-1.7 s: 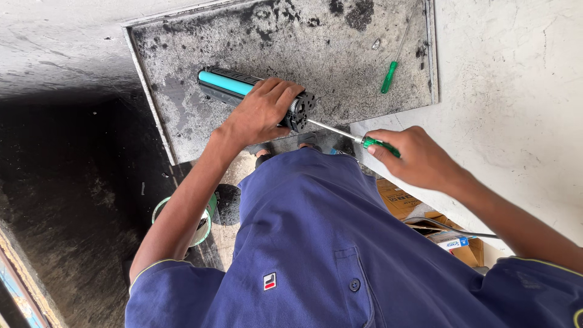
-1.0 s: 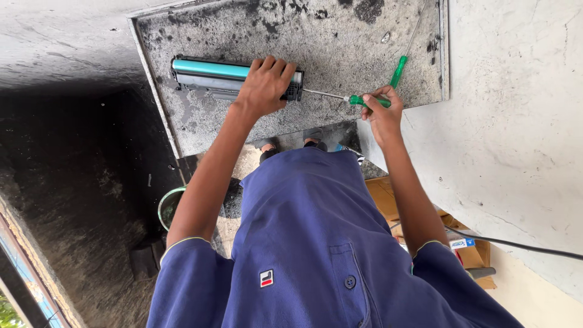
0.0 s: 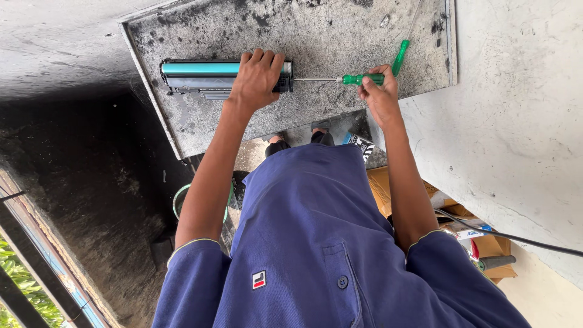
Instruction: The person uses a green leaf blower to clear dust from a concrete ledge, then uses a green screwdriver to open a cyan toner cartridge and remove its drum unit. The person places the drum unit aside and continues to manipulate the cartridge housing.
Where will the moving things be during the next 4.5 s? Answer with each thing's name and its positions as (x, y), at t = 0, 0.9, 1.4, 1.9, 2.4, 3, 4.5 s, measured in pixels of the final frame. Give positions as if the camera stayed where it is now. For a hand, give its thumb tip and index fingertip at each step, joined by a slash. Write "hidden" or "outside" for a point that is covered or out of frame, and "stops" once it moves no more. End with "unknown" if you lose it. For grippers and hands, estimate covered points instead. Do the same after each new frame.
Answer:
right hand: (365, 77)/(371, 73) (372, 62)/(370, 74) (372, 61)/(370, 68) (373, 65)/(372, 75) (375, 68)/(375, 74) stops

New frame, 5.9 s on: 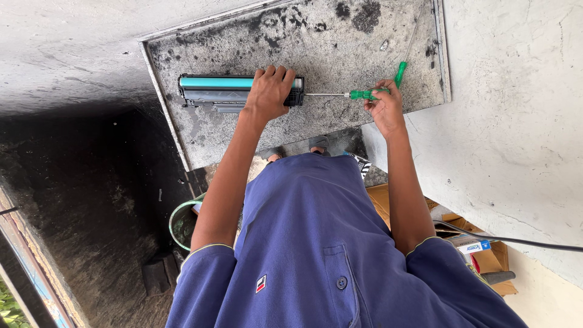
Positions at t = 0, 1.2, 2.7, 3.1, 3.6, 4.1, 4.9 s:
short thick green screwdriver: (347, 95) (347, 98) (327, 88) (325, 86) (326, 84) (326, 42) (347, 39)
right hand: (374, 89)/(378, 86) (373, 92)/(378, 90) (311, 96)/(310, 98) (309, 97)/(312, 99) (313, 95)/(315, 96) (328, 51)/(331, 49) (349, 50)/(351, 35)

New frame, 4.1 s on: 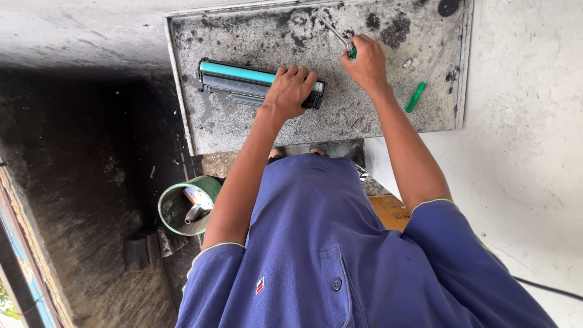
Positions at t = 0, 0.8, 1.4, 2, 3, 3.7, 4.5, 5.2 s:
black toner cartridge with cyan drum: (261, 85) (260, 87) (262, 85) (258, 87) (257, 88) (257, 89) (255, 92) (273, 114)
short thick green screwdriver: (348, 46) (369, 46) (337, 59) stops
long thin green screwdriver: (428, 75) (428, 75) (428, 75) (428, 75) (428, 75) (428, 75) (424, 78) (432, 96)
black plastic cartridge end cap: (321, 95) (321, 95) (322, 95) (358, 81) (360, 18) (360, 18) (360, 18) hidden
left hand: (299, 108)/(311, 78) (300, 111)/(311, 78) (303, 107)/(311, 78) (300, 111)/(309, 79) (301, 109)/(308, 76) (250, 70)/(210, 100) (261, 84)/(213, 68) (277, 134)/(302, 76)
right hand: (347, 54)/(351, 53) (369, 56)/(373, 42) (311, 112)/(325, 77) (358, 84)/(361, 67) (308, 115)/(322, 81) (322, 108)/(335, 86) (409, 99)/(420, 101) (423, 115)/(422, 117)

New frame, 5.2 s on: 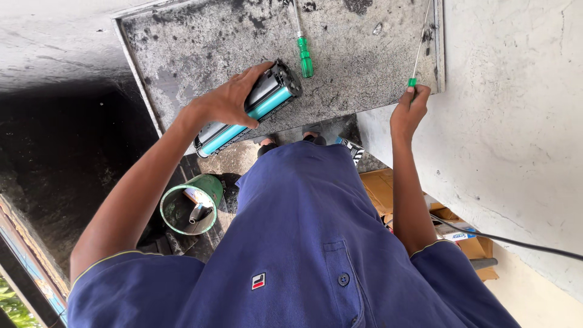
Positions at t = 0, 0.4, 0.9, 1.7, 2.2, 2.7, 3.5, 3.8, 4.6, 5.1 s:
long thin green screwdriver: (415, 67) (417, 77) (363, 126) (350, 136) (343, 146) (326, 138) (335, 130) (308, 149) (312, 145) (319, 150)
left hand: (255, 130)/(272, 65) (253, 136)/(279, 72) (250, 117)/(267, 62) (285, 108)/(273, 64) (285, 107)/(274, 63) (284, 106)/(274, 63) (284, 106)/(273, 63) (285, 106)/(275, 63) (282, 104)/(281, 63) (285, 107)/(285, 66)
right hand: (410, 89)/(409, 91) (410, 98)/(409, 101) (395, 143)/(397, 136) (381, 150)/(383, 146) (370, 155)/(374, 152) (346, 134)/(354, 137) (356, 140)/(357, 127) (326, 168)/(328, 153) (332, 170)/(332, 154) (346, 182)/(348, 167)

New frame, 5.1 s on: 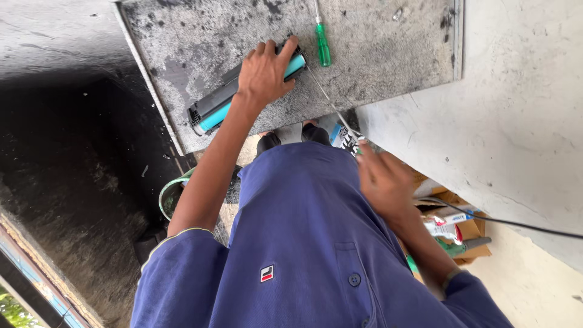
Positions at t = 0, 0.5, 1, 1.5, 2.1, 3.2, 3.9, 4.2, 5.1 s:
black toner cartridge with cyan drum: (246, 88) (247, 87) (245, 89) (246, 89) (246, 90) (246, 90) (252, 96) (252, 99) (246, 93)
long thin green screwdriver: (344, 122) (394, 112) (361, 116) (354, 113) (347, 113) (344, 118) (351, 106) (352, 63) (310, 102)
left hand: (294, 84)/(295, 39) (308, 64)/(290, 41) (309, 68)/(287, 39) (310, 68)/(288, 39) (312, 68)/(289, 42) (311, 69)/(291, 44) (316, 75)/(294, 48) (314, 77)/(296, 47) (308, 70)/(289, 46)
right hand: (364, 159)/(366, 143) (412, 140)/(416, 126) (383, 141)/(386, 128) (368, 136)/(372, 120) (359, 143)/(355, 122) (363, 151)/(358, 128) (366, 138)/(360, 111) (349, 68)/(348, 64) (306, 139)/(312, 131)

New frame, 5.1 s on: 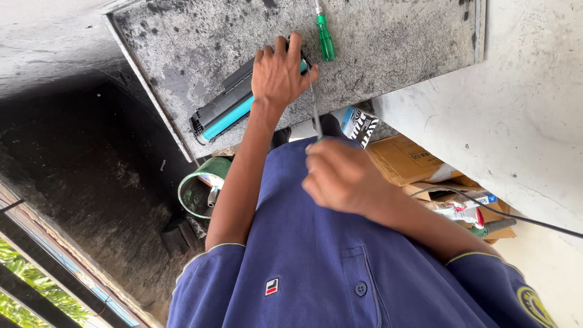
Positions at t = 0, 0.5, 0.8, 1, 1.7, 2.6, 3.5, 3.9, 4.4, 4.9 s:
long thin green screwdriver: (317, 120) (326, 117) (360, 109) (317, 123) (347, 128) (360, 113) (374, 103) (377, 102) (388, 87) (357, 116)
right hand: (315, 160)/(321, 154) (341, 150)/(340, 147) (371, 125)/(366, 129) (324, 168)/(327, 168) (351, 160)/(352, 161) (391, 140)/(390, 128) (403, 125)/(402, 113) (404, 124)/(404, 111) (418, 104)/(414, 93) (378, 149)/(377, 134)

